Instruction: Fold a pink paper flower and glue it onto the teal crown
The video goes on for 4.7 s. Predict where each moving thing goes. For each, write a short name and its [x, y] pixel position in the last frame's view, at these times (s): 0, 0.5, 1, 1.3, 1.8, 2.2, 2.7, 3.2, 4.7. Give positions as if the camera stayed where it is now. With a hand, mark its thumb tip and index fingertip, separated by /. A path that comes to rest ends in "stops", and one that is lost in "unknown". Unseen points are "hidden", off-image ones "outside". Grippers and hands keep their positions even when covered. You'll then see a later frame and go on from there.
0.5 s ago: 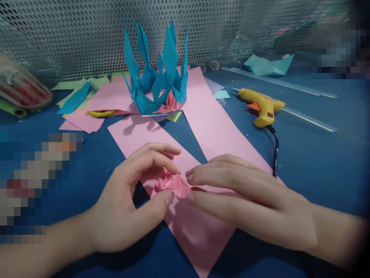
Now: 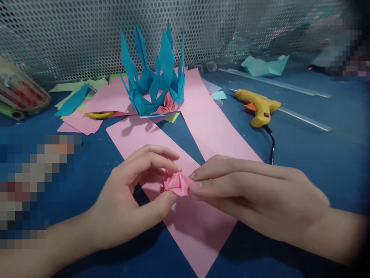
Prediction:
left hand: [170, 190]/[182, 176] [168, 185]/[181, 173] [168, 179]/[177, 171] [170, 184]/[178, 174] [171, 185]/[182, 176] [168, 185]/[181, 178] [172, 184]/[183, 176] [171, 184]/[181, 175] [171, 188]/[185, 179]
right hand: [202, 198]/[191, 196] [197, 184]/[195, 191] [196, 179]/[193, 188] [202, 178]/[198, 183] [208, 195]/[197, 198] [201, 193]/[199, 196] [203, 190]/[205, 199] [204, 190]/[197, 196] [201, 191]/[200, 209]

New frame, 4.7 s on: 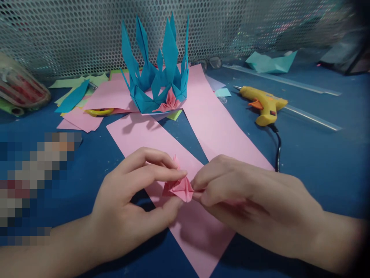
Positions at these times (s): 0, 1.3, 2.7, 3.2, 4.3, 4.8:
pink origami flower: [180, 188] [192, 179] [181, 185] stops
left hand: [173, 188]/[188, 179] [178, 188]/[185, 192] [178, 190]/[186, 203] [171, 201]/[186, 213] [167, 189]/[182, 202] [170, 182]/[180, 199]
right hand: [205, 192]/[204, 212] [221, 219]/[209, 228] [204, 197]/[217, 211] [211, 203]/[227, 226] [201, 198]/[205, 219] [195, 187]/[191, 192]

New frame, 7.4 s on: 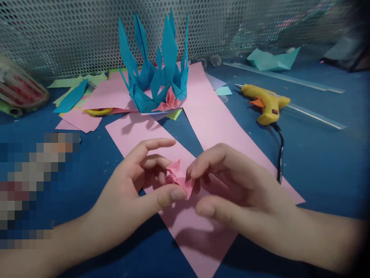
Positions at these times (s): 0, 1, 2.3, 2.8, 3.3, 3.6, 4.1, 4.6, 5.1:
pink origami flower: [179, 178] [183, 174] [181, 181] [177, 183] [175, 186] [174, 186] [176, 176] stops
left hand: [185, 192]/[178, 145] [170, 178]/[176, 182] [189, 190]/[189, 176] [179, 187]/[187, 181] [179, 189]/[187, 186] [179, 186]/[188, 185] [175, 185]/[179, 192] [175, 183]/[180, 190] [176, 184]/[183, 189]
right hand: [187, 198]/[193, 184] [184, 195]/[181, 191] [185, 195]/[195, 203] [188, 191]/[187, 191] [188, 184]/[189, 192] [186, 185]/[183, 181] [185, 181]/[184, 187] [186, 181]/[183, 184] [183, 185]/[182, 185]

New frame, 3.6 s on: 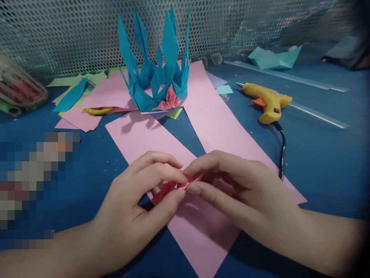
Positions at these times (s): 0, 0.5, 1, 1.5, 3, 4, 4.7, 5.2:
pink origami flower: [175, 186] [176, 176] [175, 173] [176, 175] [175, 176] [175, 177] stops
left hand: [179, 186]/[189, 185] [175, 184]/[180, 192] [176, 183]/[181, 190] [176, 183]/[184, 189] [170, 180]/[182, 190] [169, 185]/[183, 194] stops
right hand: [187, 185]/[184, 181] [186, 181]/[185, 187] [187, 181]/[184, 183] [184, 184]/[183, 185] [188, 181]/[185, 188] [192, 181]/[186, 189] [195, 180]/[188, 191] [196, 181]/[189, 193]

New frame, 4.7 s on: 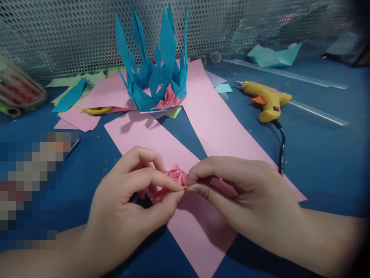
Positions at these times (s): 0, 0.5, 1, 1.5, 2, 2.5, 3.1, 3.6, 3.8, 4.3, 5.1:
pink origami flower: [174, 178] [174, 179] [175, 181] [175, 186] [172, 182] [174, 189] [174, 192] [175, 191] [176, 190] [176, 190] [175, 194]
left hand: [167, 183]/[182, 192] [168, 185]/[183, 194] [168, 186]/[184, 196] [171, 189]/[177, 178] [175, 186]/[182, 169] [182, 195]/[185, 174] [183, 199]/[186, 181] [184, 199]/[188, 181] [187, 198]/[189, 176] [186, 196]/[190, 182] [192, 204]/[198, 186]
right hand: [194, 179]/[187, 191] [195, 180]/[187, 193] [198, 179]/[188, 195] [192, 182]/[190, 189] [197, 181]/[193, 188] [205, 179]/[196, 191] [198, 185]/[197, 185] [201, 186]/[198, 198] [204, 183]/[200, 199] [195, 190]/[202, 197] [198, 192]/[207, 209]

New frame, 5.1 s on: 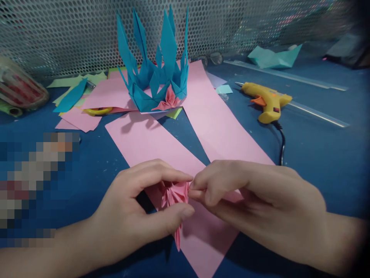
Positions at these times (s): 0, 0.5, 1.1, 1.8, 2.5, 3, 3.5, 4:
pink origami flower: [175, 195] [176, 193] [175, 188] [176, 195] [172, 188] [174, 177] [180, 176] [174, 161]
left hand: [192, 204]/[198, 186] [191, 202]/[196, 184] [186, 193]/[190, 179] [190, 204]/[195, 186] [185, 194]/[190, 180] [180, 179]/[175, 162] [169, 167]/[173, 163] [177, 172]/[166, 141]
right hand: [199, 193]/[207, 210] [197, 194]/[204, 202] [198, 182]/[194, 185] [197, 194]/[212, 194] [208, 186]/[196, 212] [210, 180]/[198, 205] [219, 182]/[210, 199] [204, 151]/[203, 153]

